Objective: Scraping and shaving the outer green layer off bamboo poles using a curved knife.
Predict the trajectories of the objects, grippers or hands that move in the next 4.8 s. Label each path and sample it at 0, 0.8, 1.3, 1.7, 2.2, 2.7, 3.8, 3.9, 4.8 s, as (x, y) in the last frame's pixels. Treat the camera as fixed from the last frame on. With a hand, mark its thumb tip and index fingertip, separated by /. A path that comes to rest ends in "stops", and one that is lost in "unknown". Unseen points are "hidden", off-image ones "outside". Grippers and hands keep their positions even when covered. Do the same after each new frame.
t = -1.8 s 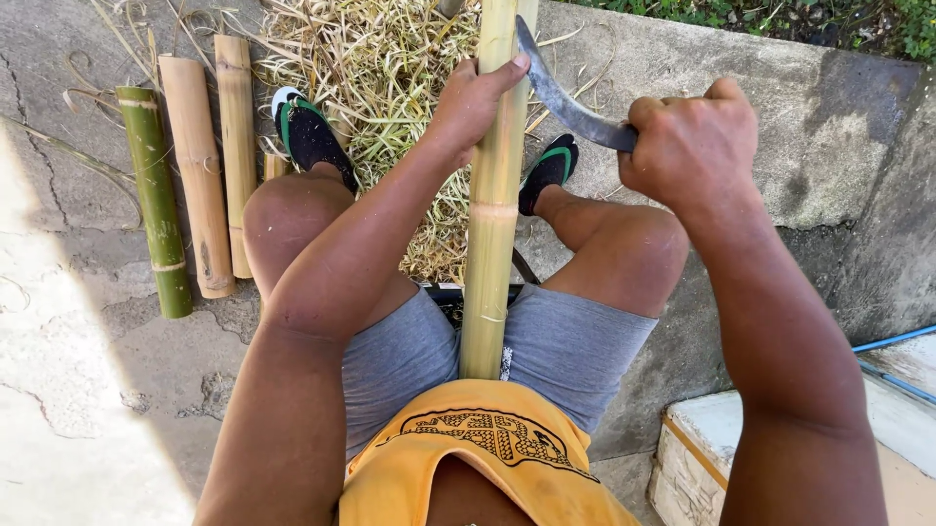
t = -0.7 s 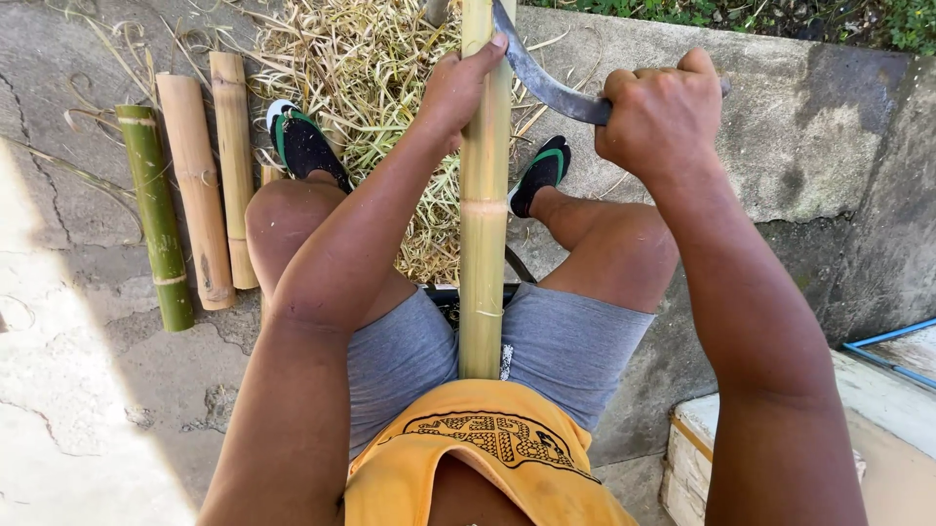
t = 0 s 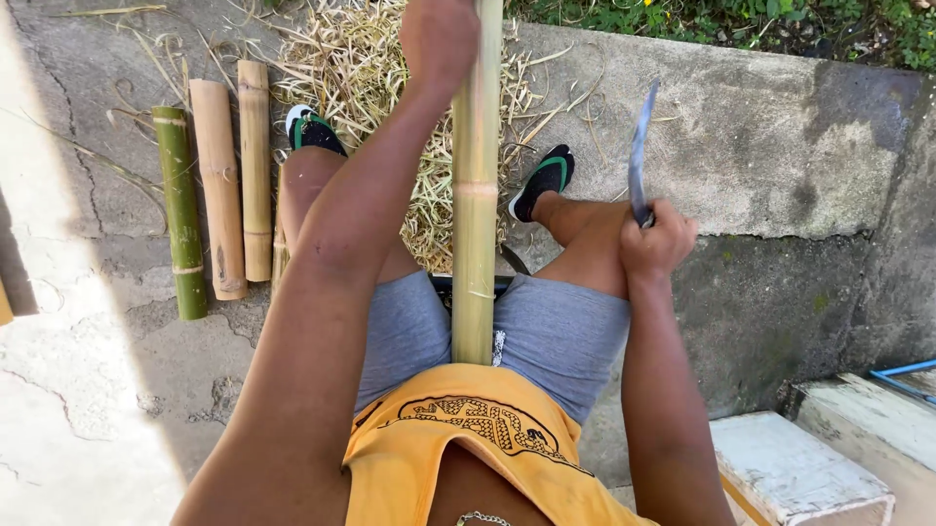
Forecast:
curved knife: (636, 168) (538, 185) (640, 101) (624, 105) (588, 77) (620, 80) (610, 84) (621, 90) (622, 103)
pale shaved bamboo pole: (475, 168) (441, 239) (303, 355) (173, 196) (205, 171) (250, 160) stops
green bamboo pole: (180, 213) (180, 213) (180, 213) (180, 213) (180, 213) (148, 132) (145, 174) (161, 171) (444, 161)
left hand: outside (470, 260)/(421, 224) (337, 388)/(301, 335) (233, 252)/(170, 236) (242, 209)/(201, 183) (157, 212)/(120, 206) (143, 187)/(157, 197) (172, 206)/(162, 200) (474, 199)/(437, 183)
right hand: (639, 204)/(643, 216) (563, 217)/(571, 206) (642, 143)/(668, 129) (625, 147)/(653, 131) (585, 109)/(608, 96) (624, 129)/(639, 114) (615, 142)/(631, 123) (625, 148)/(643, 132) (615, 145)/(645, 133)

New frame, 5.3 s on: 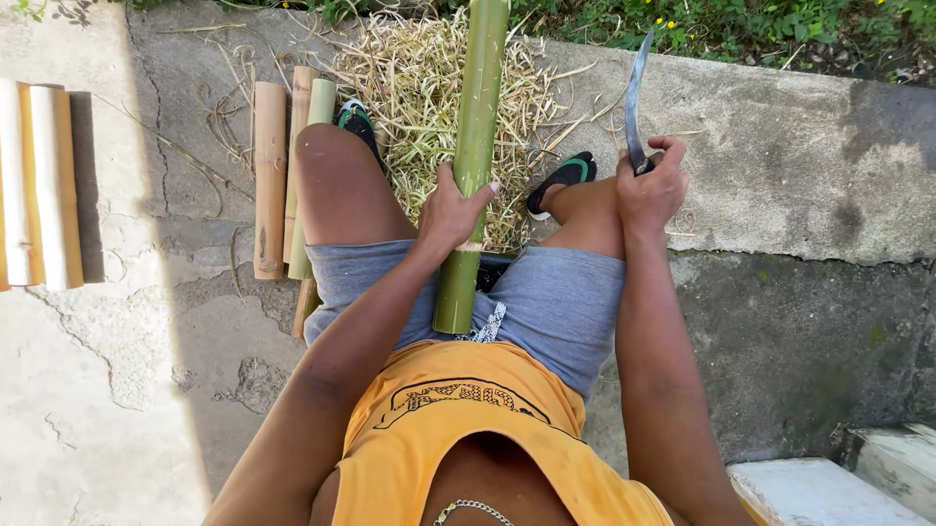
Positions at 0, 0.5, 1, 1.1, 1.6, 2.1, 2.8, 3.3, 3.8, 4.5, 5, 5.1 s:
curved knife: (632, 114) (534, 87) (489, 66) (487, 54) (487, 34) (490, 34) (494, 25) (498, 4) (499, 21) (497, 23) (504, 30) (509, 39)
left hand: (494, 187)/(454, 167) (446, 110)/(433, 100) (461, 14)/(452, 40) (453, 7)/(452, 31) outside/(451, 11) outside/(456, 7) outside/(458, 2) outside outside outside outside/(465, 23) (506, 56)/(470, 63)
right hand: (627, 154)/(658, 142) (555, 138)/(569, 108) (525, 89)/(527, 62) (527, 75)/(528, 49) (538, 42)/(540, 39) (544, 37)/(541, 38) (545, 28)/(544, 34) (539, 7)/(544, 13) (535, 36)/(538, 33) (544, 32)/(542, 33) (542, 45)/(543, 36) (549, 55)/(554, 50)

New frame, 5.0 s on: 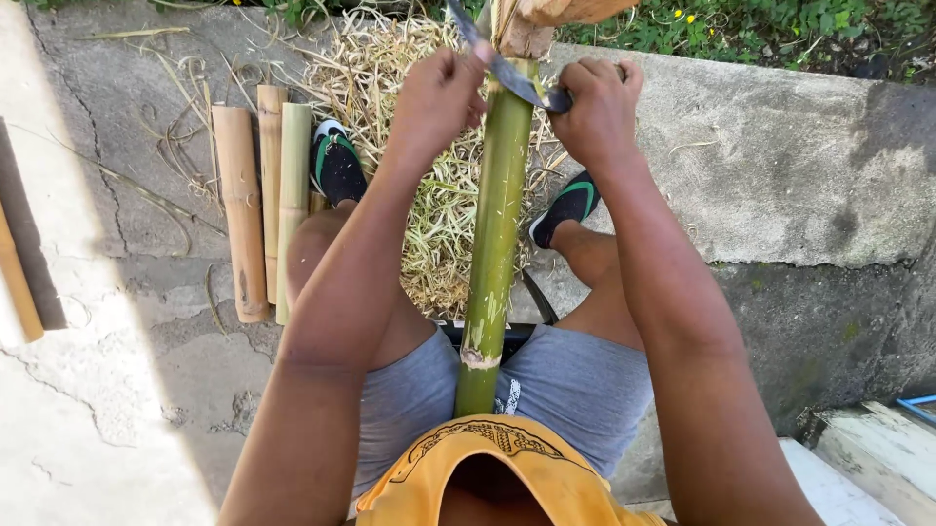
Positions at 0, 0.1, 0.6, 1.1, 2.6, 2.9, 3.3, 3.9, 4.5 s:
curved knife: (515, 82) (521, 90) (539, 149) (528, 120) (514, 87) (513, 84) (512, 87) (511, 58) (575, 176)
left hand: (483, 55)/(472, 87) (525, 138)/(479, 132) (525, 167)/(498, 161) (511, 131)/(479, 108) (455, 34)/(474, 65) (456, 31)/(471, 61) (456, 44)/(469, 72) (450, 18)/(474, 45) (515, 257)/(487, 216)
right hand: (560, 99)/(562, 91) (567, 109)/(574, 106) (571, 169)/(584, 167) (569, 138)/(576, 131) (572, 76)/(570, 77) (578, 65)/(580, 75) (584, 87)/(577, 83) (574, 61)/(573, 62) (603, 235)/(610, 208)

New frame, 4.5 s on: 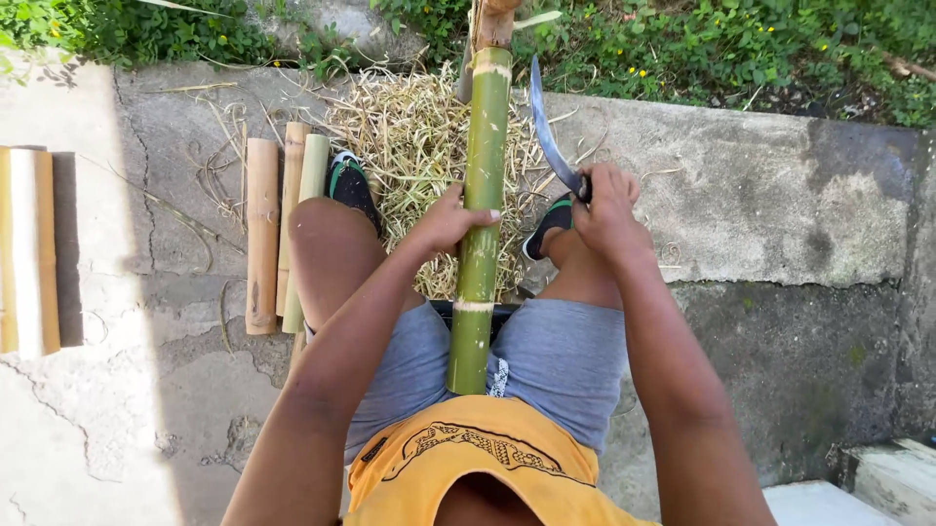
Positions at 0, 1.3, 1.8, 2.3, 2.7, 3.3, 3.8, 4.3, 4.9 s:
curved knife: (548, 146) (488, 95) (490, 88) (488, 76) (487, 76) (491, 59) (485, 75) (523, 97) (506, 120)
left hand: (498, 213)/(475, 188) (445, 63)/(459, 83) (443, 58)/(459, 77) (444, 44)/(459, 66) (446, 41)/(464, 61) (448, 24)/(463, 46) (447, 54)/(456, 71) (511, 214)/(460, 179) (496, 169)/(464, 154)
right hand: (577, 200)/(580, 171) (539, 108)/(534, 92) (540, 91)/(532, 80) (541, 92)/(533, 77) (538, 92)/(533, 78) (543, 73)/(533, 59) (547, 82)/(540, 77) (560, 132)/(558, 124) (558, 141)/(550, 125)

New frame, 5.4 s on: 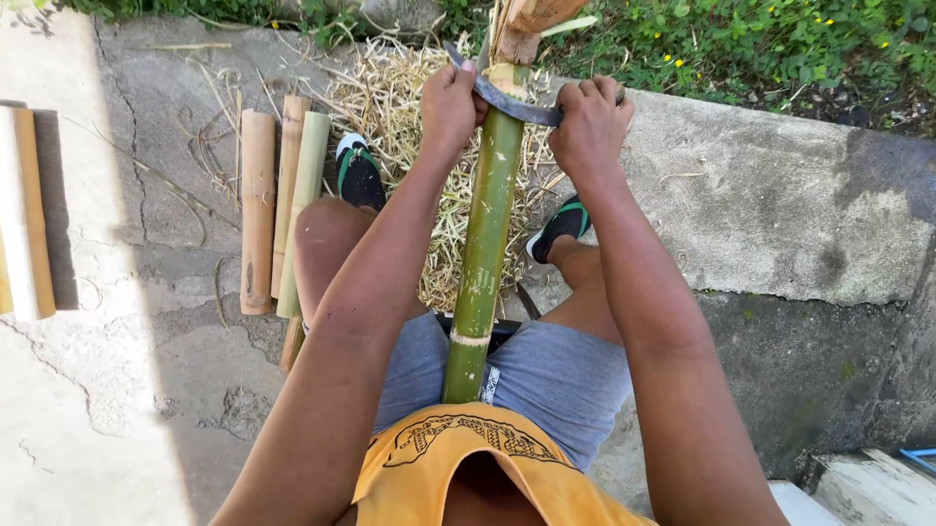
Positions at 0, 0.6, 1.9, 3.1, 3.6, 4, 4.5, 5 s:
curved knife: (512, 107) (513, 106) (616, 232) (598, 233) stops
left hand: (469, 63)/(479, 90) (469, 52)/(480, 80) (492, 272)/(466, 232) (461, 229)/(455, 236) (479, 228)/(471, 232) (499, 252)/(472, 220) (495, 249)/(471, 221) (494, 254)/(474, 235)
right hand: (569, 123)/(563, 108) (569, 104)/(563, 99) (633, 271)/(634, 261) (643, 271)/(640, 258) stops

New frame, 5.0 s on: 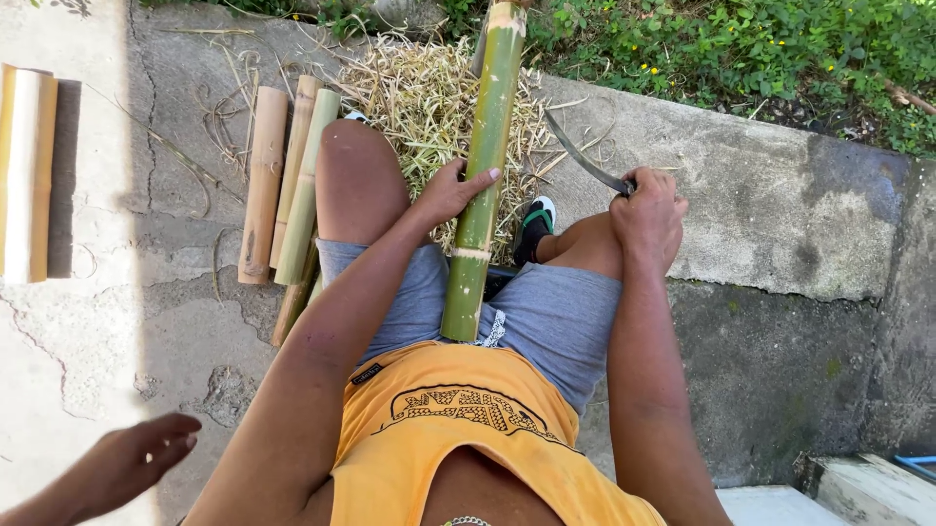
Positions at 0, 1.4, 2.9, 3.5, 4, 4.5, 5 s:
curved knife: (585, 162) (575, 134) (501, 25) (502, 39) (506, 26) (505, 48) (506, 38)
left hand: (495, 173)/(475, 172) (493, 151)/(474, 151) outside/(471, 14) outside/(476, 14) outside/(479, 0) outside/(477, 14) outside/(479, 1)
right hand: (630, 193)/(625, 181) (612, 167)/(611, 159) (557, 45)/(551, 34) (553, 51)/(549, 45) (551, 51)/(545, 40) (547, 61)/(542, 48) (546, 50)/(543, 37)

